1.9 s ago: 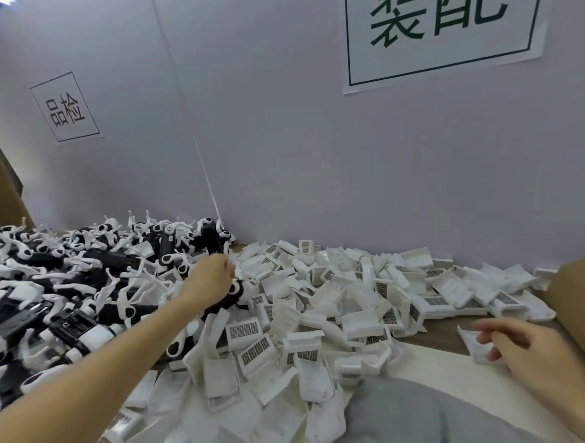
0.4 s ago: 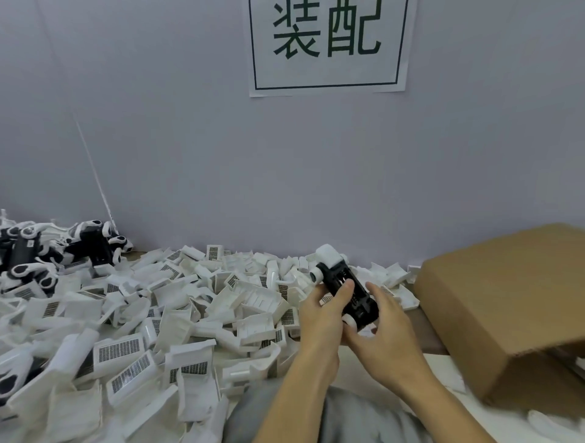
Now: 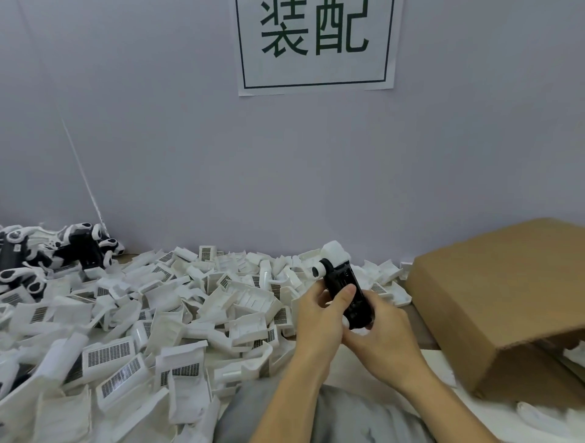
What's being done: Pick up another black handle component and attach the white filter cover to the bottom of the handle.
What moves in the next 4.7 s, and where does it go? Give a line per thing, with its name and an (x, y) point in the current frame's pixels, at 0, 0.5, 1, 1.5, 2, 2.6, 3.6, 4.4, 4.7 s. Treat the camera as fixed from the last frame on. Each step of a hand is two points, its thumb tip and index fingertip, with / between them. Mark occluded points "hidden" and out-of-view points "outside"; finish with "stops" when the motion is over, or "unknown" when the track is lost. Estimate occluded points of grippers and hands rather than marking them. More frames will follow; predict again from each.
black handle body with white legs: (346, 290) (367, 299) (368, 301) (318, 293) (324, 291) (335, 288) stops
left hand: (351, 288)/(350, 278) (350, 315)/(368, 310) (352, 318)/(365, 301) (303, 276)/(331, 282) (311, 285)/(330, 281) (327, 288)/(337, 279) (326, 288)/(337, 293) (327, 288)/(340, 290) (328, 289)/(340, 288)
right hand: (332, 323)/(337, 303) (347, 300)/(370, 271) (355, 292)/(366, 280) (380, 288)/(360, 281) (379, 290)/(357, 287) (342, 310)/(335, 307) (346, 321)/(340, 311) (346, 326)/(337, 311) (341, 316)/(337, 308)

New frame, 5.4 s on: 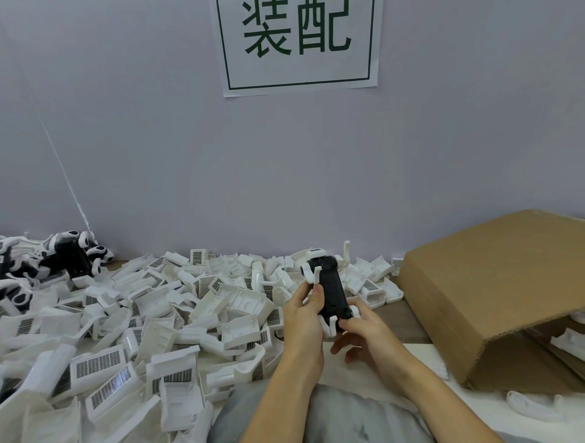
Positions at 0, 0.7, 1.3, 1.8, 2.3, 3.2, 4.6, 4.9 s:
black handle body with white legs: (330, 290) (328, 291) (315, 293) (344, 286) (301, 275) (336, 291) (345, 296) (336, 298)
white filter cover: (353, 331) (353, 331) (353, 331) (353, 331) (353, 331) (368, 296) (356, 298) (342, 297)
left hand: (320, 285)/(331, 287) (317, 287)/(331, 289) (327, 277)/(311, 288) (331, 279)/(327, 284) (305, 273)/(311, 273) (346, 299)/(341, 286) (339, 287)/(361, 283) (339, 286)/(351, 276)
right hand: (334, 321)/(329, 312) (335, 324)/(326, 313) (352, 293)/(344, 284) (366, 288)/(348, 277) (372, 297)/(367, 286) (373, 289)/(365, 282) (345, 290)/(352, 305) (331, 302)/(333, 302)

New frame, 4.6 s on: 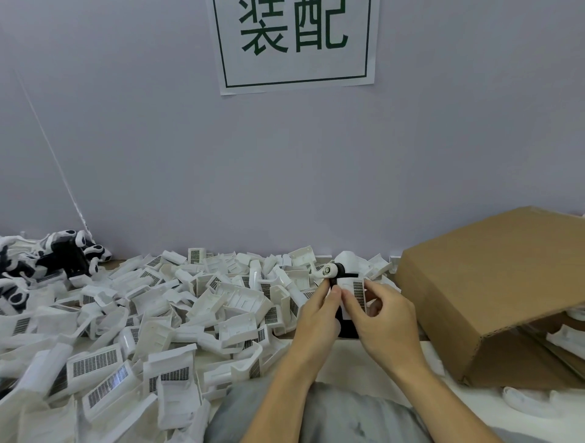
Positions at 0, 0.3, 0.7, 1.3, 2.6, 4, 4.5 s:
black handle body with white legs: (342, 294) (333, 295) (342, 301) (344, 306) (338, 304) (352, 290) (352, 289)
white filter cover: (353, 296) (339, 295) (344, 301) (344, 304) (337, 301) hidden hidden
left hand: (337, 285)/(358, 281) (337, 284)/(348, 274) (335, 279)/(349, 281) (335, 279)/(356, 294) (334, 284)/(349, 294) (322, 276)/(318, 258) (320, 280)/(317, 263)
right hand: (342, 287)/(349, 302) (328, 299)/(330, 299) (348, 280)/(328, 298) (347, 282)/(328, 297) (342, 290)/(329, 300) (384, 281)/(359, 284) (382, 281)/(362, 279)

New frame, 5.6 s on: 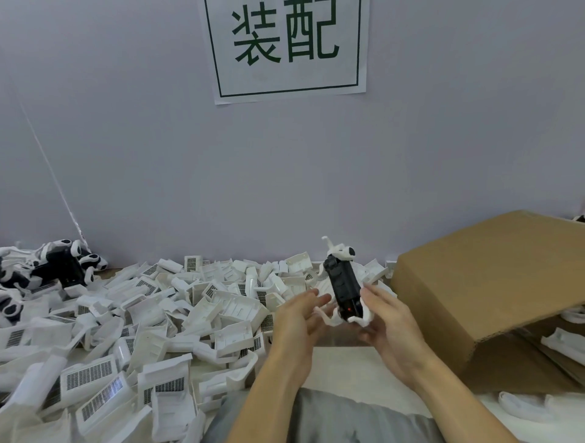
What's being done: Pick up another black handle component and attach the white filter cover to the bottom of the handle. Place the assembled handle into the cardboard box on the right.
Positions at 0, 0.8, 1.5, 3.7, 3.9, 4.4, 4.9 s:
black handle body with white legs: (344, 286) (316, 302) outside hidden hidden hidden hidden
black handle body with white legs: hidden hidden hidden hidden (200, 209) (313, 298) (327, 290)
left hand: (317, 294)/(324, 290) (315, 280)/(327, 302) (325, 299)/(344, 309) unknown
right hand: (357, 291)/(344, 289) (311, 323)/(326, 277) (566, 174)/(524, 189) unknown

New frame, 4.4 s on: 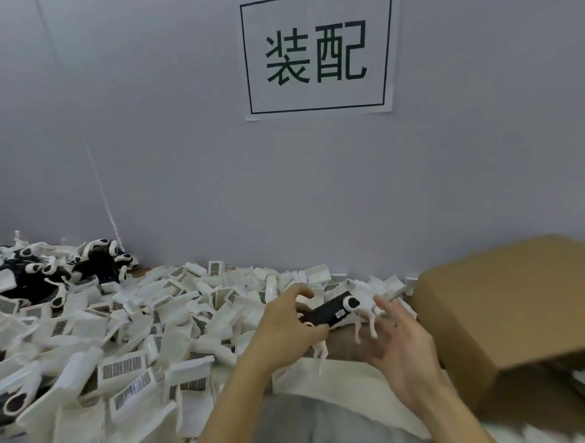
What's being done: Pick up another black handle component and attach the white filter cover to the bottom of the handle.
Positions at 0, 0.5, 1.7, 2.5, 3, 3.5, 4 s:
black handle body with white legs: (331, 311) (345, 305) (336, 302) (368, 321) (313, 303) (304, 297) (328, 308)
left hand: (327, 327)/(318, 295) (334, 303)/(301, 276) (337, 318)/(348, 296) (346, 344)/(366, 327) (300, 292)/(319, 294) (304, 291)/(317, 288) (318, 303)/(331, 295)
right hand: (379, 302)/(364, 297) (354, 316)/(355, 308) (341, 330)/(348, 290) (349, 311)/(364, 298) (364, 310)/(352, 302) (337, 326)/(330, 321) (336, 326)/(327, 336)

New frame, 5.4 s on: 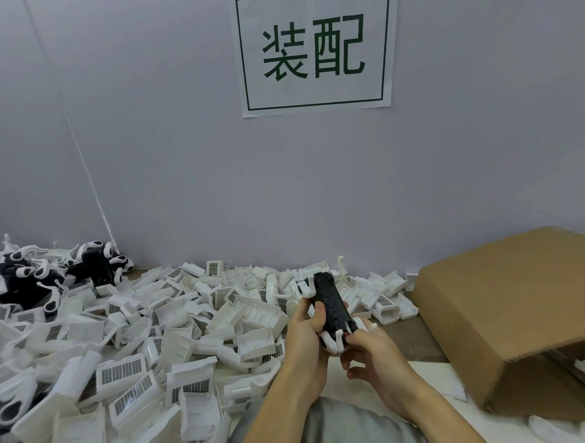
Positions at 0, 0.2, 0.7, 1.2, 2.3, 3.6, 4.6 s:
black handle body with white legs: (332, 306) (333, 306) (314, 304) (338, 296) (323, 310) (341, 309) (340, 315)
white filter cover: hidden hidden hidden hidden hidden (352, 308) (341, 313)
left hand: (322, 303)/(332, 294) (323, 304)/(333, 295) (329, 294)/(319, 297) (328, 297)/(343, 303) (313, 303)/(333, 303) (335, 294)/(354, 298) (334, 291)/(351, 296)
right hand: (344, 341)/(335, 334) (341, 337)/(333, 335) (355, 309)/(349, 301) (352, 309)/(339, 316) (356, 277)/(358, 288) (340, 306)/(350, 285) (347, 301)/(343, 303)

